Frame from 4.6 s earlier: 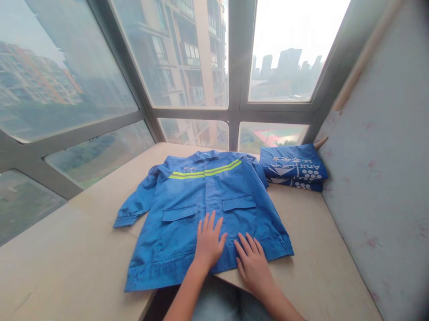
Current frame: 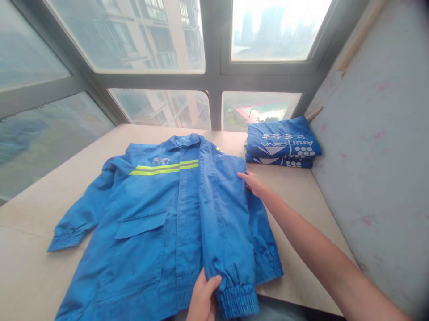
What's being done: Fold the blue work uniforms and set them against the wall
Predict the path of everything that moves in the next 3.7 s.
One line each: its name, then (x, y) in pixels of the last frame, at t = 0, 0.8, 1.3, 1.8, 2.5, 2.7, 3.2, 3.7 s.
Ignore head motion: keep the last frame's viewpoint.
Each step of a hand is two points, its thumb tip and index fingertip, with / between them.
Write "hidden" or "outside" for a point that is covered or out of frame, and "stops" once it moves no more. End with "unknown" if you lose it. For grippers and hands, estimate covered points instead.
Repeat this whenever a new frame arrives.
blue work jacket with yellow stripes: (178, 223) (179, 220) (180, 217) (181, 215) (180, 214) (180, 214) (180, 215) (186, 211)
left hand: (221, 274)/(220, 258) (240, 266)/(229, 248) (229, 240)/(234, 220) (229, 202)/(229, 189) (215, 177)/(210, 168) (214, 177)/(210, 168) (214, 177)/(210, 169) (208, 151)/(202, 147)
right hand: (239, 174)/(239, 170) (246, 172)/(242, 164) (232, 190)/(228, 182) (231, 191)/(227, 183) (226, 171)/(226, 162) (230, 176)/(232, 167) (243, 173)/(245, 167) (246, 168)/(247, 162)

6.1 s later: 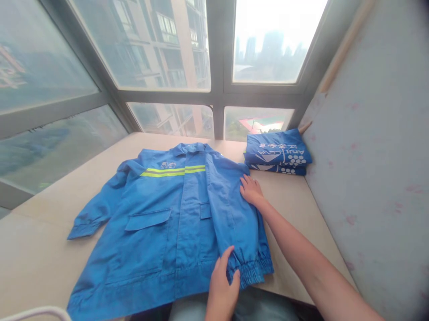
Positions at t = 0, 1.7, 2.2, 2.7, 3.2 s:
blue work jacket with yellow stripes: (180, 217) (194, 221) (192, 221) (200, 223) (198, 228)
left hand: (235, 273)/(233, 245) (24, 192)/(20, 196) (182, 242)/(186, 235) (160, 242)/(154, 237) (156, 245)/(161, 241)
right hand: (242, 187)/(241, 180) (246, 226)/(242, 212) (245, 225)/(242, 212) (229, 229)/(227, 220) (179, 249)/(180, 248)

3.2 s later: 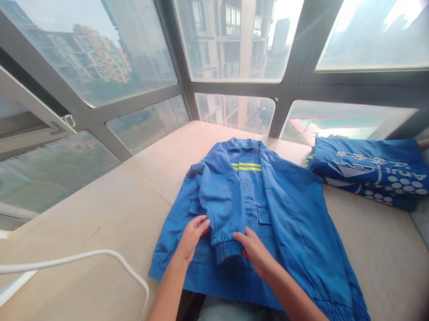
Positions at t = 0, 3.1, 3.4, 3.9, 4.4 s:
blue work jacket with yellow stripes: (247, 218) (241, 211) (243, 207) (244, 212) (238, 217)
left hand: (209, 219)/(211, 217) (186, 167)/(186, 171) (185, 167)/(185, 170) (187, 168)/(184, 167) (187, 228)/(182, 215)

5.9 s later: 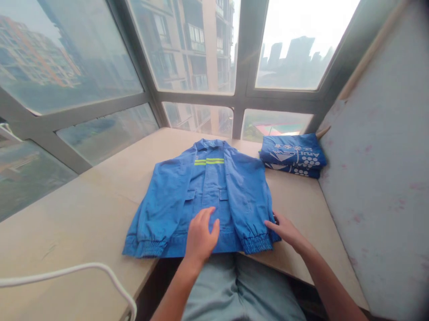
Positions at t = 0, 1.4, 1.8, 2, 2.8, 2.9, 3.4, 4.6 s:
blue work jacket with yellow stripes: (206, 198) (195, 205) (195, 210) (201, 207) (218, 202) (218, 200) (224, 202) (230, 197)
left hand: (215, 224)/(214, 212) (214, 250)/(210, 233) (204, 255)/(199, 236) (212, 252)/(209, 233) (171, 235)/(169, 219) (168, 234)/(164, 220) (170, 243)/(162, 230) (223, 240)/(230, 234)
right hand: (265, 221)/(263, 213) (222, 158)/(223, 153) (213, 181)/(211, 175) (217, 178)/(215, 173) (232, 175)/(229, 171) (230, 173)/(226, 170) (161, 189)/(169, 184) (215, 170)/(214, 165)

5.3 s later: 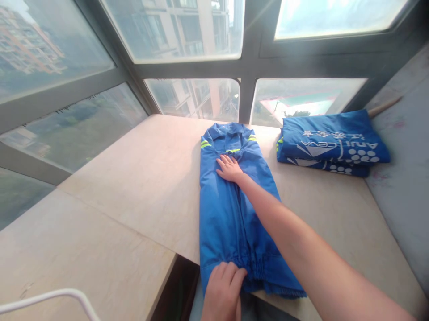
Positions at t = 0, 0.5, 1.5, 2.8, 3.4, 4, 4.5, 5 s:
blue work jacket with yellow stripes: (240, 207) (238, 204) (242, 210) (236, 224) (243, 227) (243, 228) (243, 216) (246, 213)
left hand: (232, 290)/(247, 278) (229, 292)/(245, 276) (246, 285)/(258, 272) (190, 232)/(198, 231) (204, 243)/(208, 231) (200, 257)/(200, 245) (209, 230)/(209, 225) (206, 232)/(206, 223)
right hand: (216, 172)/(216, 161) (243, 251)/(234, 232) (240, 278)/(234, 264) (266, 176)/(261, 185) (290, 227)/(283, 217) (295, 243)/(288, 233) (287, 221)/(283, 213) (299, 229)/(295, 218)

